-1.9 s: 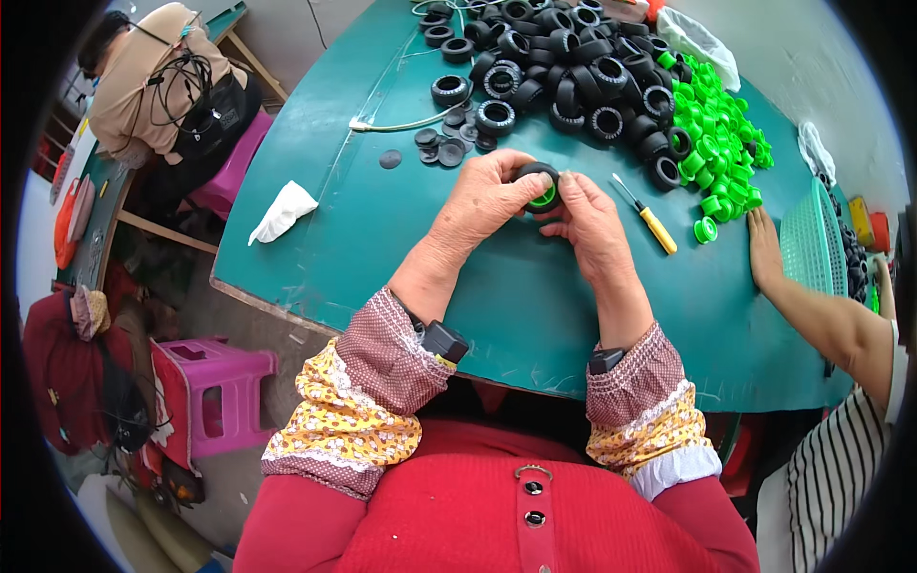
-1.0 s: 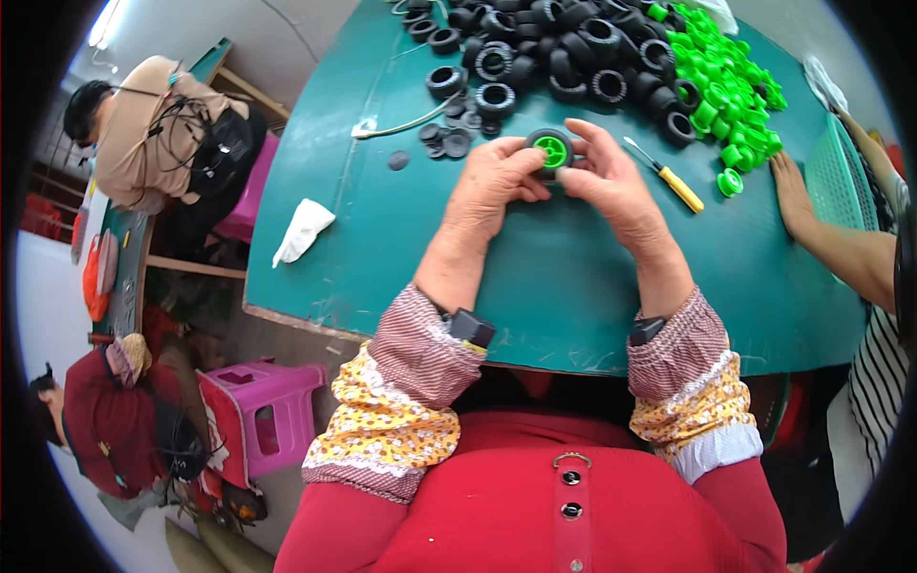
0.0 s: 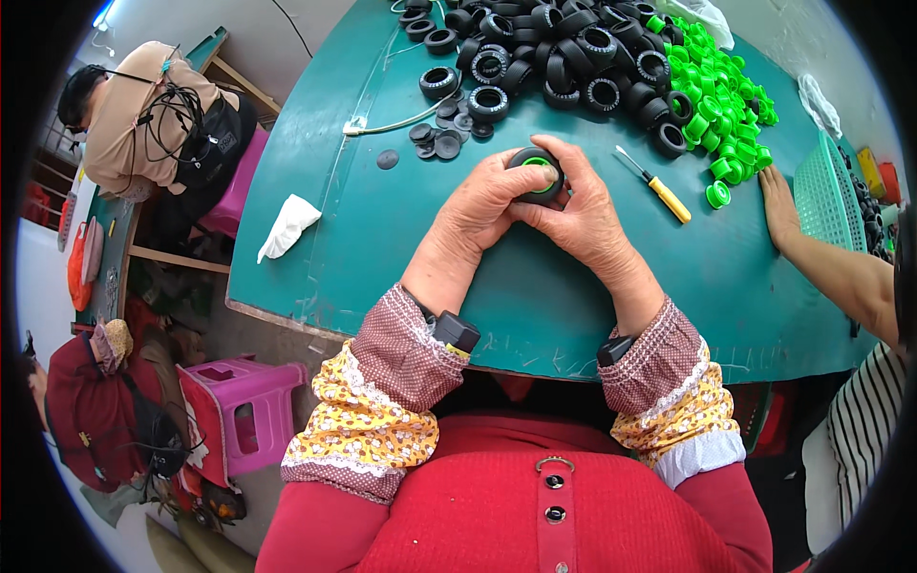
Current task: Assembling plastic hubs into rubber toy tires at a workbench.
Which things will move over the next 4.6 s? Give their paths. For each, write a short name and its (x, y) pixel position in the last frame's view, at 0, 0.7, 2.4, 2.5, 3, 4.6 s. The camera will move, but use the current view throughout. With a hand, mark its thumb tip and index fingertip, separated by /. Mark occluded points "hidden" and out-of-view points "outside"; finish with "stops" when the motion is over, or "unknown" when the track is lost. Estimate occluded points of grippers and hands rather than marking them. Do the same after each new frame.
black toy wheel with green hub: (534, 175) (541, 177) (576, 186) stops
white tissue: (289, 226) (289, 226) (319, 221) (309, 296) hidden hidden
left hand: (547, 162)/(556, 161) (537, 156)/(545, 158) (290, 195)/(310, 178) (276, 264)/(320, 230) (253, 527)/(396, 472) (301, 371)/(342, 334)
right hand: (514, 212)/(536, 142) (516, 201)/(544, 147) (505, 564)/(369, 556) (528, 534)/(433, 530) (493, 195)/(481, 194) (608, 176)/(592, 174)

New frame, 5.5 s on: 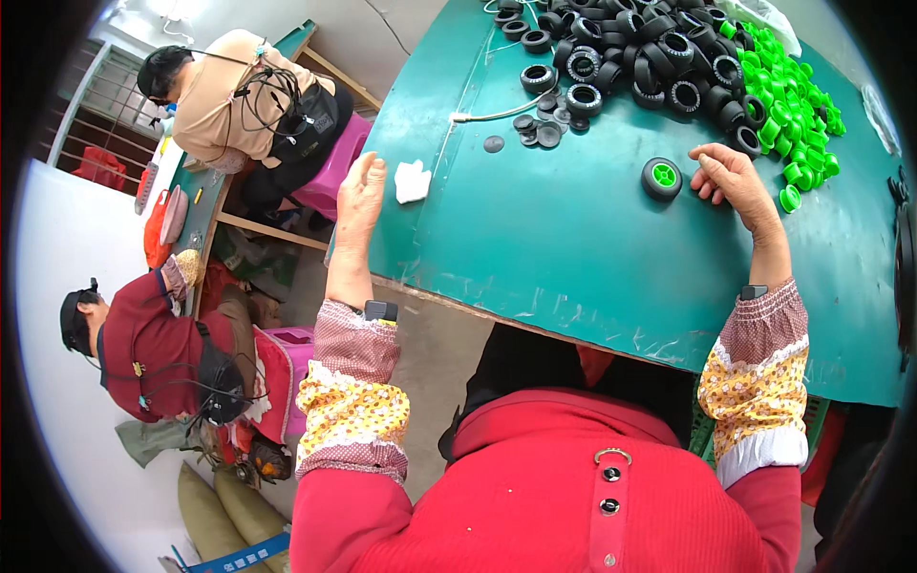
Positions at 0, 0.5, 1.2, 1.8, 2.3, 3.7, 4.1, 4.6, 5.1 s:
black toy wheel with green hub: (661, 179) (661, 179) (661, 179) (661, 179) (710, 204) hidden hidden hidden hidden
white tissue: (411, 180) (410, 203) hidden hidden hidden hidden hidden hidden hidden
black rubber tire: (539, 77) (539, 77) (539, 77) (539, 77) (539, 77) (539, 77) (523, 74) (652, 173) (654, 175)
green plastic hub: (789, 199) (789, 199) (789, 199) (789, 199) (789, 199) (791, 201) (792, 198) (689, 165) (674, 183)
left hand: (383, 160)/(374, 154) (408, 206)/(408, 190) (447, 346)/(451, 356) (472, 326)/(480, 321) (509, 140)/(525, 150) (538, 104)/(532, 102) (534, 83)/(514, 64) (640, 162)/(652, 152) (678, 193)/(664, 157)
right hand: (702, 157)/(690, 159) (695, 157)/(684, 158) (729, 214)/(720, 210) (739, 233)/(731, 223) (699, 227)/(709, 184) (782, 208)/(796, 204) (780, 208)/(792, 204) (675, 183)/(688, 154) (668, 204)/(675, 157)

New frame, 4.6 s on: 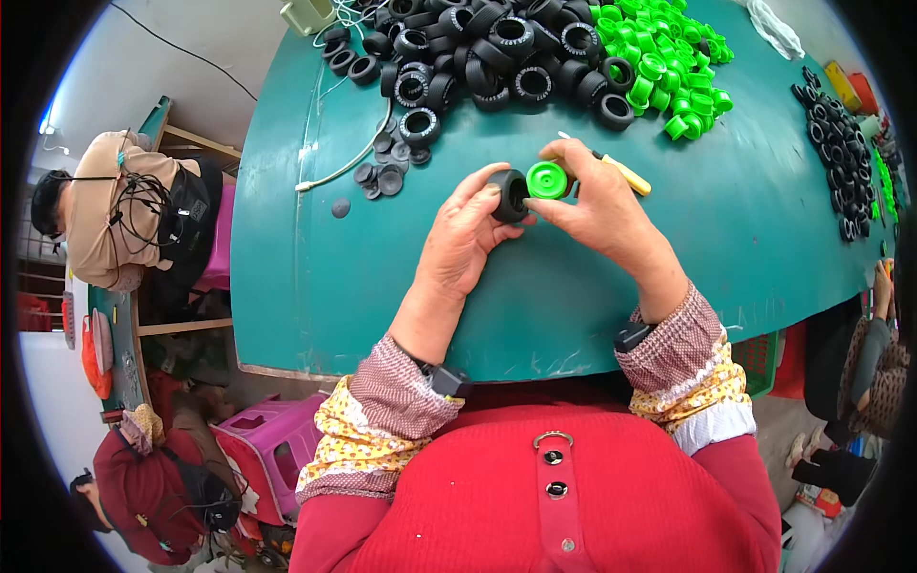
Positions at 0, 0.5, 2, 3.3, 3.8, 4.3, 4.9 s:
black rubber tire: (509, 196) (511, 198) (516, 204) (522, 187) (520, 191) (525, 188) (515, 175)
green plastic hub: (546, 180) (533, 206) (528, 207) (528, 192) (525, 197) (532, 193) (517, 180)
left hand: (492, 189)/(507, 166) (542, 209)/(522, 169) (566, 268)/(519, 170) (535, 189)/(538, 182) (550, 204)/(548, 201) (554, 203)/(556, 203) (538, 191)/(536, 197)
right hand: (537, 198)/(547, 160) (535, 220)/(532, 168) (512, 121)/(489, 158) (534, 158)/(513, 170) (540, 169)/(513, 177) (546, 160)/(527, 180) (549, 156)/(523, 175)

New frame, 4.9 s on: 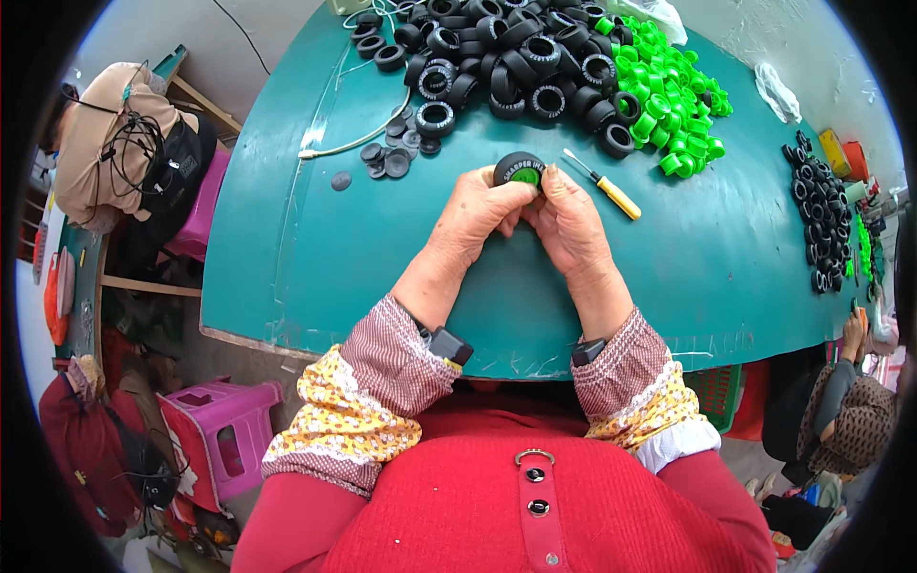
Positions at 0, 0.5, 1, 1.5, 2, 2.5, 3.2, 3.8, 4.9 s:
black rubber tire: (520, 175) (526, 188) (533, 195) (528, 179) (522, 187) (527, 179) (532, 191) (514, 167) (516, 178)
green plastic hub: (524, 178) (531, 192) (541, 200) (536, 181) (528, 193) (531, 182) (537, 194) (516, 170) (520, 183)
left hand: (539, 194)/(535, 200) (544, 210)/(545, 210) (547, 223)/(546, 221) (544, 187)/(542, 188) (547, 208)/(550, 192) (549, 198)/(549, 195) (548, 214)/(543, 214) (532, 174)/(528, 164) (541, 194)/(539, 193)
right hand: (554, 163)/(527, 177) (551, 171)/(523, 172) (559, 170)/(531, 186) (562, 160)/(533, 173) (551, 169)/(523, 169) (549, 163)/(532, 167) (560, 166)/(531, 183) (553, 160)/(521, 163) (534, 163)/(512, 172)

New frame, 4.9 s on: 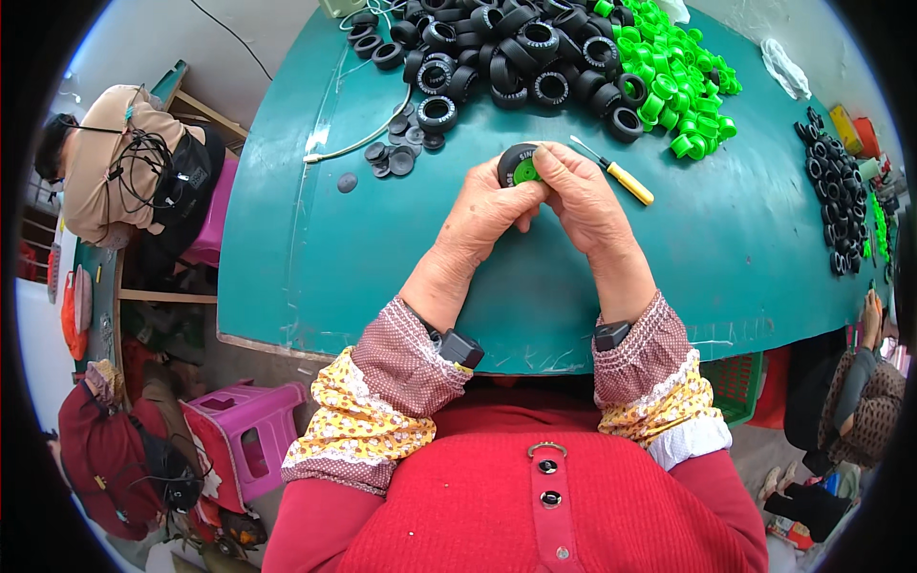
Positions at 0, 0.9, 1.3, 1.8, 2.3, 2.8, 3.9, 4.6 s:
green plastic hub: (526, 172) (535, 168) (531, 167) (541, 175) (544, 180) (543, 179) (503, 175) (507, 167)
left hand: (548, 182)/(547, 181) (543, 179)/(541, 188) (547, 179)/(544, 178) (558, 189)/(554, 194) (555, 195)/(547, 200) (553, 187)/(551, 194) (484, 151)/(505, 171) (480, 150)/(509, 167)
right hand: (538, 150)/(518, 161) (557, 146)/(530, 160) (558, 146)/(537, 160) (560, 145)/(536, 169) (560, 145)/(534, 165) (555, 144)/(528, 163) (537, 151)/(514, 167) (530, 161)/(509, 165)

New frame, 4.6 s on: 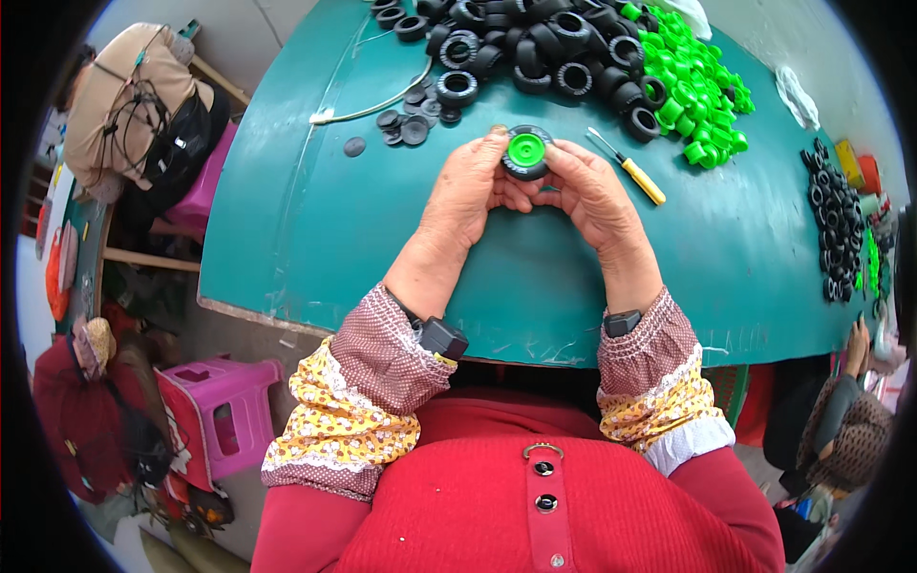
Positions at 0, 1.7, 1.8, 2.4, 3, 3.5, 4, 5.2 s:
black rubber tire: (526, 152) (526, 176) (526, 175) (502, 154) (493, 148) (489, 145) (487, 145) (496, 158)
green plastic hub: (526, 149) (529, 178) (528, 177) (505, 159) (498, 151) (490, 147) (492, 150) (501, 167)
yellow-handled screwdriver: (632, 169) (632, 169) (632, 169) (619, 163) (552, 185) (556, 201) (535, 173) hidden
left hand: (500, 128)/(527, 150) (516, 149)/(539, 152) (526, 152)/(544, 155) (516, 153)/(525, 137) (519, 150)/(516, 136) (502, 141)/(509, 127) (500, 146)/(510, 126) (509, 170)/(515, 141)
right hand: (551, 145)/(527, 148) (510, 202)/(531, 142) (511, 203)/(530, 144) (613, 167)/(625, 154) (536, 172)/(521, 138) (546, 167)/(521, 148) (537, 172)/(518, 143) (548, 202)/(535, 167)

